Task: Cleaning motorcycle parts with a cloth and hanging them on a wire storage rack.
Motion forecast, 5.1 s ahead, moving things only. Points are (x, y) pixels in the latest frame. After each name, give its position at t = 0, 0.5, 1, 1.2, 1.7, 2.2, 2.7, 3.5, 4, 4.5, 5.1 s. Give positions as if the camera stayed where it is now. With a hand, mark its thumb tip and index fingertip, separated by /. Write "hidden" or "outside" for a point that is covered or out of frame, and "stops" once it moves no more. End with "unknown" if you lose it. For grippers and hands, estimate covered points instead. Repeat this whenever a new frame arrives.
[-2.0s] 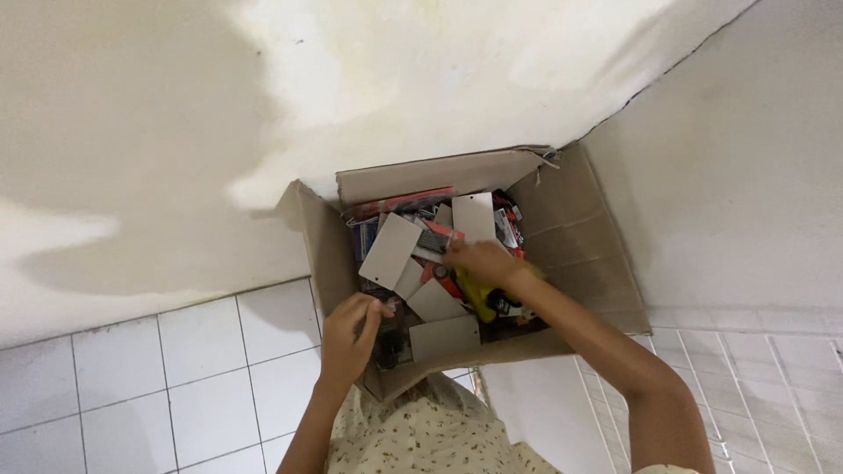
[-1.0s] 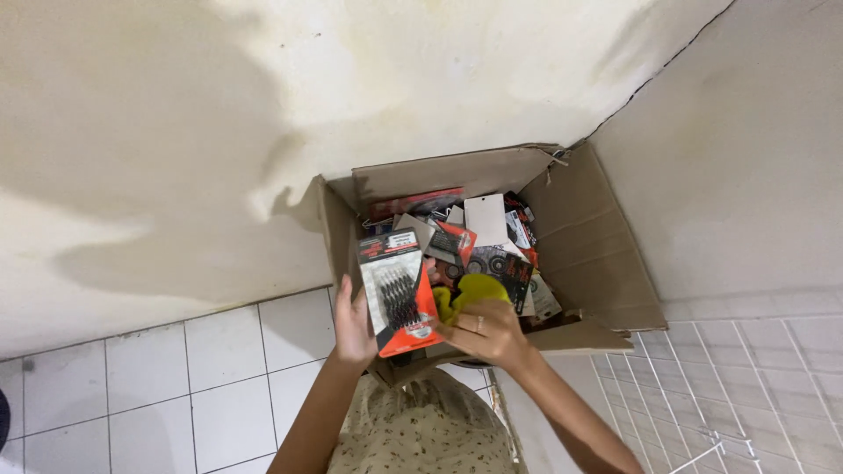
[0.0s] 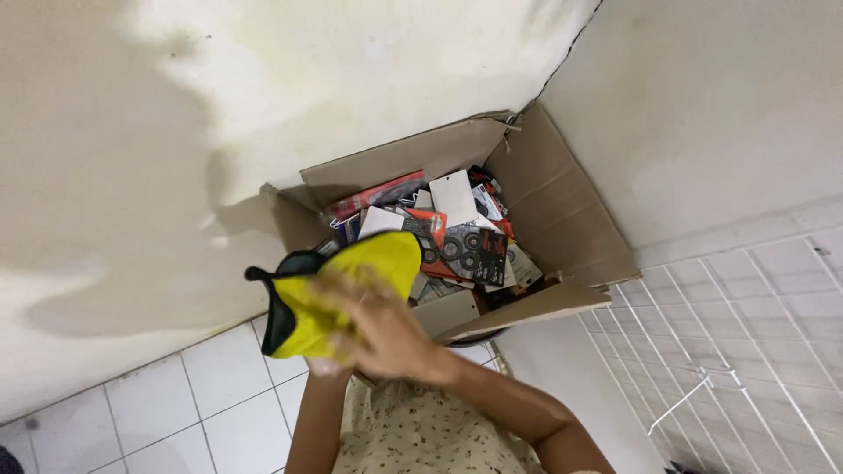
yellow and black cloth: (340, 292) (349, 279) (377, 256) (366, 279) (383, 261) (354, 255) (347, 265) (377, 271) (370, 338) (413, 307) (382, 313)
orange and white pack of springs: (327, 323) (352, 319) (356, 300) (369, 308) (361, 288) (378, 298) (369, 307) (338, 282) (315, 269) (338, 283) (356, 283)
left hand: (279, 338)/(290, 284) (318, 298)/(349, 282) (312, 288)/(337, 270) (328, 283)/(364, 273) (320, 270)/(369, 246) (338, 271)/(370, 246) (335, 280)/(357, 255) (289, 270)/(343, 241) (262, 273)/(315, 218) (283, 276)/(342, 230) (316, 279)/(371, 248)
right hand: (324, 335)/(319, 286) (343, 306)/(353, 298) (374, 285)/(372, 278) (382, 287)/(377, 283) (386, 273)/(386, 276) (364, 274)/(355, 253) (359, 292)/(345, 253) (382, 290)/(373, 282) (382, 353)/(384, 343) (419, 298)/(405, 276) (378, 291)/(366, 272)

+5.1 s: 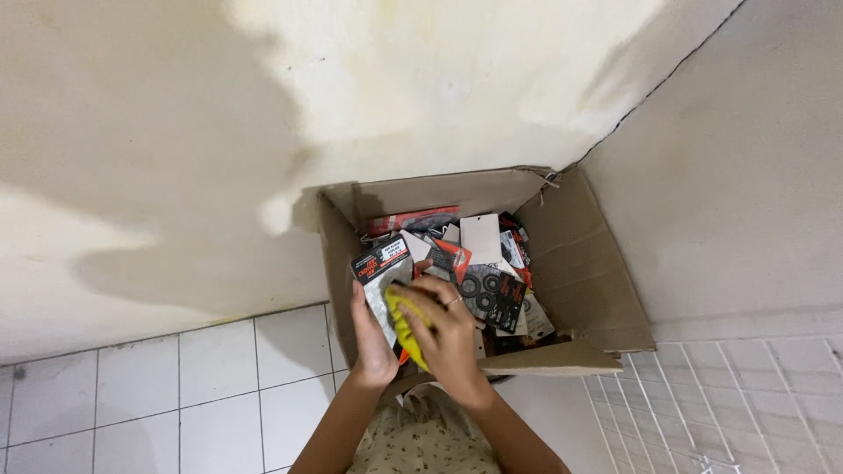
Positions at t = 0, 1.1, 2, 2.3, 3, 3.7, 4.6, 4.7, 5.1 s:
yellow and black cloth: (407, 325) (444, 341) (409, 306) (402, 277) (395, 292) (417, 306) (423, 326) (446, 309) (411, 313)
orange and white pack of springs: (389, 292) (373, 286) (348, 243) (357, 209) (367, 218) (394, 260) (379, 235) (381, 237) (373, 243)
left hand: (354, 281)/(408, 264) (323, 297)/(371, 248) (300, 228)/(355, 196) (314, 182)/(372, 169) (327, 192)/(382, 179) (357, 241)/(416, 228) (333, 213)/(393, 194) (333, 211)/(399, 194) (332, 215)/(401, 203)
right hand: (407, 304)/(401, 284) (436, 332)/(428, 323) (395, 284)/(402, 258) (394, 254)/(401, 236) (395, 267)/(403, 253) (415, 284)/(419, 262) (436, 300)/(424, 278) (451, 289)/(446, 268) (421, 282)/(419, 261)

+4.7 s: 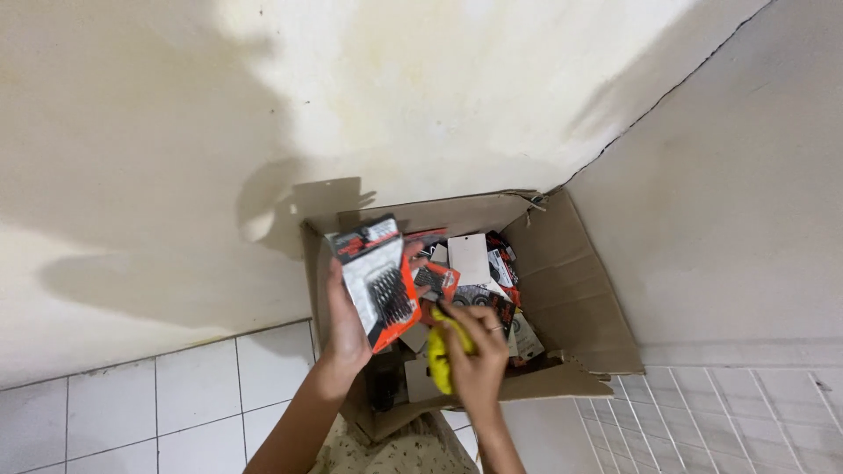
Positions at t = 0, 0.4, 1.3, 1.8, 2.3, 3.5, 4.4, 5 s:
yellow and black cloth: (444, 349) (408, 355) (406, 304) (396, 323) (423, 311) (452, 357) (407, 343) (411, 365)
orange and white pack of springs: (378, 283) (370, 288) (386, 317) (391, 323) (382, 322) (388, 323) (386, 330) (364, 319)
left hand: (328, 259)/(395, 236) (326, 263)/(397, 245) (369, 288)/(392, 280) (373, 292)/(395, 280) (349, 289)/(372, 256) (357, 314)/(380, 304) (354, 307)/(378, 285) (330, 302)/(352, 262)
right hand: (448, 327)/(443, 307) (417, 322)/(415, 301) (406, 273)/(403, 253) (390, 296)/(385, 273) (415, 278)/(417, 256) (383, 334)/(370, 309) (401, 315)/(386, 306) (411, 329)/(403, 311)

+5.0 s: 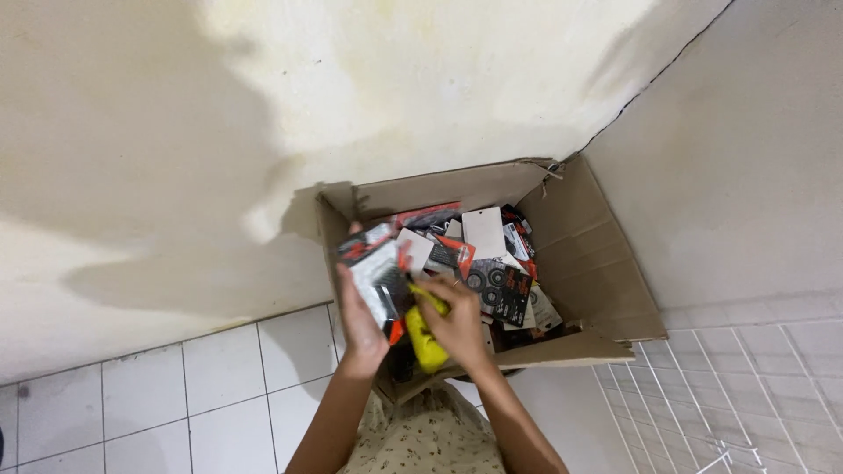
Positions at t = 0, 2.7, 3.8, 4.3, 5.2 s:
yellow and black cloth: (427, 329) (384, 265) (403, 294) (437, 306) (469, 283)
orange and white pack of springs: (378, 280) hidden (397, 236) (397, 246) (422, 276)
right hand: (426, 294)/(417, 276) (394, 265)/(386, 235) (393, 272)/(367, 248) (439, 231)/(417, 208) (404, 247)/(391, 234)

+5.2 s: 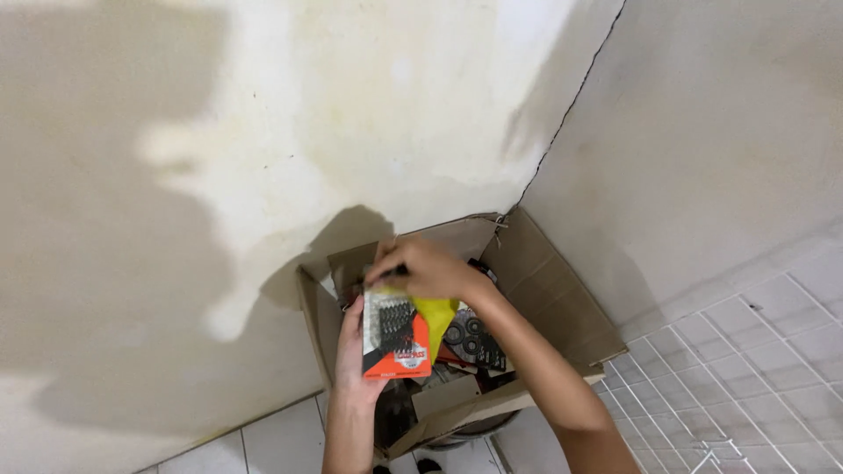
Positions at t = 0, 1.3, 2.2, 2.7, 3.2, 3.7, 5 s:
yellow and black cloth: (435, 316) (418, 327) (389, 386) (397, 326) (383, 311) (388, 382) (367, 377)
orange and white pack of springs: (396, 323) (376, 316) (346, 310) (355, 313) (359, 308) (328, 309) (366, 306)
left hand: (358, 301)/(381, 293) (343, 301)/(375, 292) (314, 306)/(345, 283) (322, 311)/(356, 285) (335, 305)/(370, 287) (296, 318)/(323, 275) (327, 320)/(353, 294)
right hand: (373, 292)/(362, 282) (378, 276)/(364, 261) (395, 334)/(396, 322) (384, 294)/(382, 281) (370, 317)/(357, 310) (388, 357)/(383, 347) (347, 316)/(330, 283)

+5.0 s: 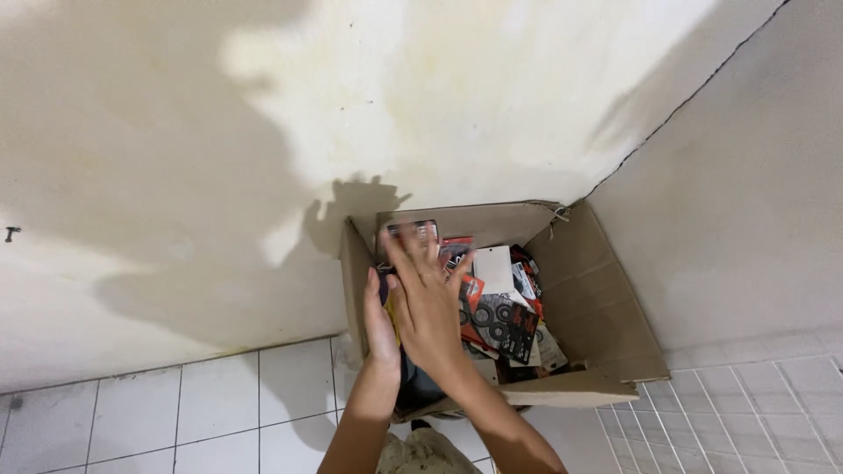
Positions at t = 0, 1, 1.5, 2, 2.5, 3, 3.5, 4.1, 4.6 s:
yellow and black cloth: (406, 345) (413, 320) (412, 322) (424, 329) (427, 348) (411, 357) (425, 350) (422, 347) (422, 338)
orange and white pack of springs: (410, 270) (385, 277) (390, 278) (395, 282) (418, 266) (382, 282) (388, 277) (377, 277) (402, 277)
left hand: (369, 277)/(397, 255) (361, 269)/(394, 249) (362, 263)/(403, 240) (361, 269)/(408, 234) (387, 263)/(401, 248) (356, 274)/(387, 258) (334, 270)/(386, 240) (325, 269)/(382, 238) (344, 274)/(406, 246)
right hand: (395, 279)/(384, 242) (410, 276)/(408, 260) (416, 279)/(415, 255) (436, 294)/(431, 273) (451, 319)/(458, 299) (413, 348)/(406, 332) (419, 344)/(408, 333) (432, 319)/(433, 300) (414, 327)/(397, 307)

